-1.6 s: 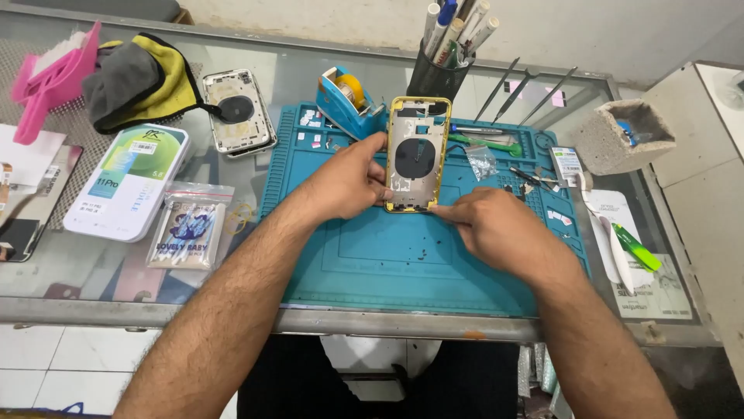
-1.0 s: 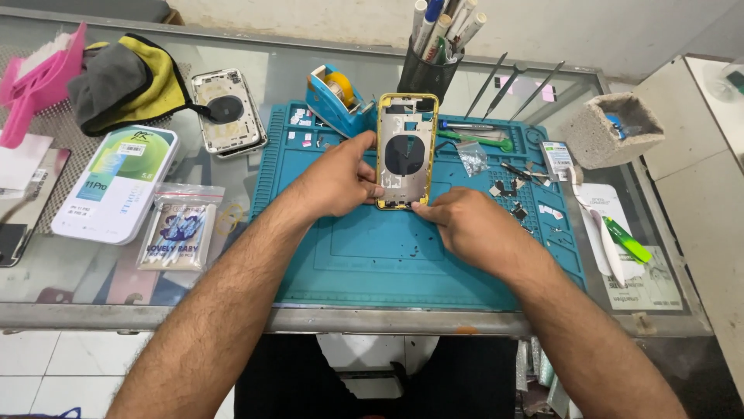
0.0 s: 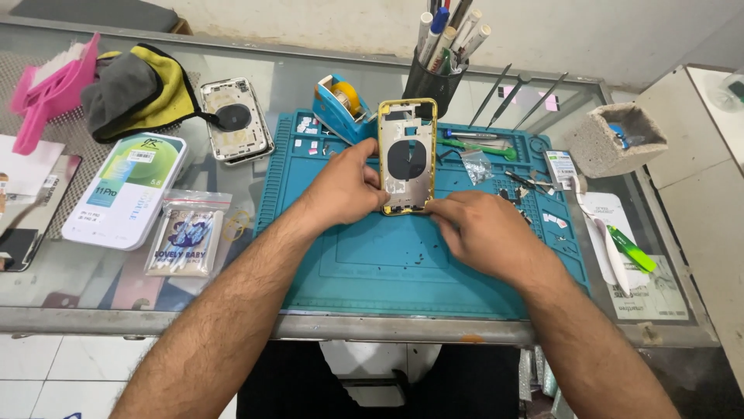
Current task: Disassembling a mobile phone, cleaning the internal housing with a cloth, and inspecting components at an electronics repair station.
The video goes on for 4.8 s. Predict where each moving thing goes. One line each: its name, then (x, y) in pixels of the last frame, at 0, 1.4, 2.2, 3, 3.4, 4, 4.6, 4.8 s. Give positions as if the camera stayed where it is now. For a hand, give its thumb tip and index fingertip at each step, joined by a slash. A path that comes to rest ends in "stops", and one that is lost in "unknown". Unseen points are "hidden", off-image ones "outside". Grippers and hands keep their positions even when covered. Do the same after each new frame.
yellow phone housing: (407, 157) (400, 127) (410, 154) stops
left hand: (388, 197)/(389, 162) (392, 177)/(386, 129) (391, 197)/(393, 156) (391, 201)/(394, 163) stops
right hand: (437, 215)/(422, 208) (436, 192)/(429, 188) (422, 213)/(409, 207) (442, 213)/(428, 200) (434, 216)/(424, 209) (436, 220)/(419, 216) stops

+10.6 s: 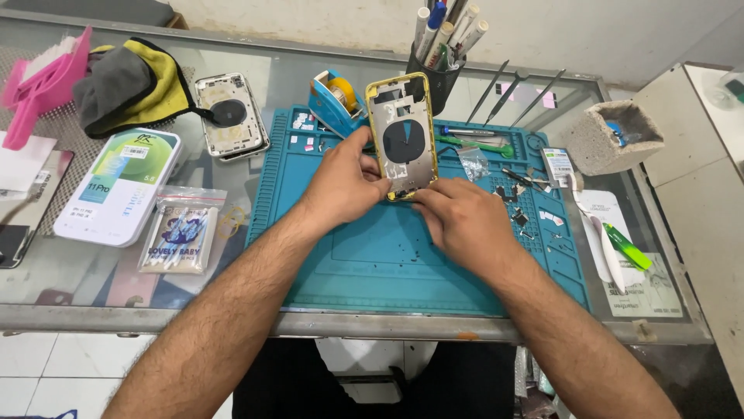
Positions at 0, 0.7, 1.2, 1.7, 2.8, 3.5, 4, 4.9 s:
yellow phone housing: (401, 136) (403, 130) (403, 130) (405, 129) (402, 159) (425, 145) (420, 144) (413, 146)
left hand: (391, 186)/(387, 144) (395, 178)/(390, 137) (397, 178)/(391, 136) (400, 185)/(395, 129) (395, 192)/(394, 182) (417, 198)/(415, 149) (421, 201)/(416, 152) (415, 196)/(415, 163)
right hand: (419, 203)/(414, 198) (425, 200)/(418, 196) (422, 202)/(417, 197) (426, 213)/(424, 215) (414, 244)/(418, 222) (425, 229)/(429, 218) stops

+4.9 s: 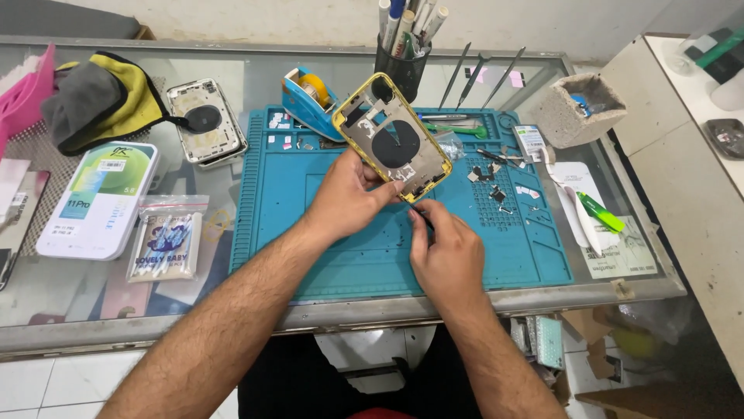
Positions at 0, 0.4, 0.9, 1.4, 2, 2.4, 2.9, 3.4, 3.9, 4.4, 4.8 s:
yellow phone housing: (392, 137) (392, 140) (393, 139) (394, 140) (397, 141) (382, 127) (387, 128) (381, 127) (379, 123) (374, 118) (371, 129)
thin black pry tool: (428, 227) (429, 229) (425, 225) (427, 223) (425, 224) (427, 233) (458, 244) (487, 254) (516, 263) (542, 253) (562, 246)
white cleaning brush: (578, 206) (578, 206) (578, 206) (578, 206) (578, 206) (578, 206) (578, 206) (578, 206) (578, 206) (578, 206) (569, 176)
left hand: (399, 186)/(396, 154) (398, 186)/(393, 153) (403, 186)/(397, 155) (402, 187)/(394, 154) (403, 188)/(397, 155) (393, 172)/(380, 134) (390, 171)/(381, 133) (383, 170)/(372, 126) (382, 166)/(371, 123) (375, 157)/(366, 117) (368, 152)/(362, 116)
right hand: (414, 215)/(416, 210) (414, 211)/(413, 211) (407, 218)/(418, 208) (414, 211)/(415, 209) (411, 217)/(416, 214) (413, 215)/(404, 212) (445, 227)/(438, 223) (481, 236)/(474, 233) (491, 249)/(484, 246) (559, 213)/(569, 204) (568, 180)/(574, 173)

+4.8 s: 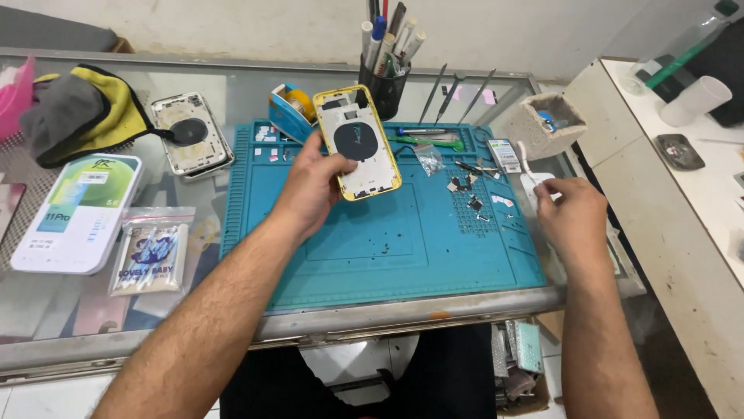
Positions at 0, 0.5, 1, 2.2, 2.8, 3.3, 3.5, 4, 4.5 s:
yellow phone housing: (357, 142) (361, 155) (367, 162) (393, 173) (365, 161) (368, 165) (363, 162) (354, 161) (359, 165)
thin black pry tool: (536, 249) (556, 241) (556, 241) (556, 241) (556, 241) (556, 241) (556, 241) (545, 231) (505, 238)
white cleaning brush: (539, 186) (416, 205) (403, 218) (455, 198) (491, 208) (596, 223) (595, 223) (579, 229) (579, 229)
left hand: (354, 163)/(349, 130) (363, 165)/(355, 146) (365, 171)/(368, 158) (379, 161)/(392, 169) (359, 151)/(352, 124) (355, 148)/(382, 132) (350, 144)/(377, 132) (328, 143)/(367, 133) (362, 170)/(376, 151)
right hand: (539, 189)/(543, 183) (437, 237)/(430, 213) (439, 243)/(429, 225) (424, 191)/(428, 187) (454, 223)/(459, 195) (574, 238)/(573, 224) (568, 237)/(573, 226) (542, 243)/(545, 230) (505, 250)/(494, 237)

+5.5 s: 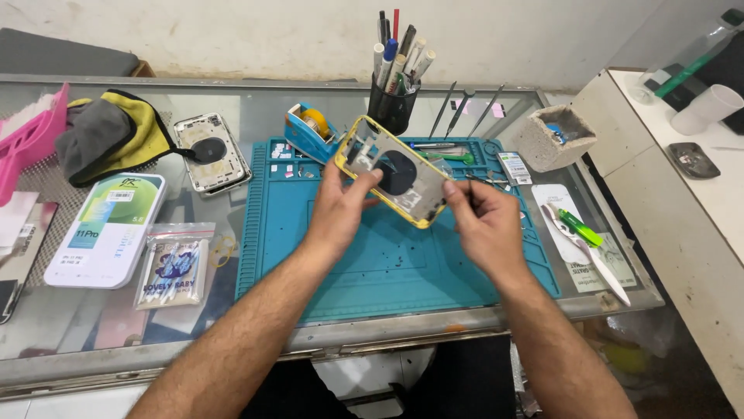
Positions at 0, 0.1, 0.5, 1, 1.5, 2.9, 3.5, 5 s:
yellow phone housing: (393, 172) (408, 179) (408, 211) (397, 211) (391, 207) (396, 214) (395, 213) (406, 237)
thin black pry tool: (478, 211) (474, 206) (453, 186) (449, 193) (442, 198) (440, 200) (443, 190) (502, 239)
left hand: (383, 172)/(353, 150) (373, 169)/(312, 133) (416, 240)/(414, 169) (408, 243)/(410, 177) (406, 233)/(408, 172) (404, 239)/(413, 179) (404, 239)/(410, 179) (402, 258)/(421, 202)
right hand: (445, 185)/(440, 199) (465, 173)/(458, 186) (420, 195)/(421, 184) (449, 191)/(441, 185) (431, 212)/(428, 198) (426, 214)/(426, 203) (431, 214)/(434, 199) (436, 234)/(461, 235)

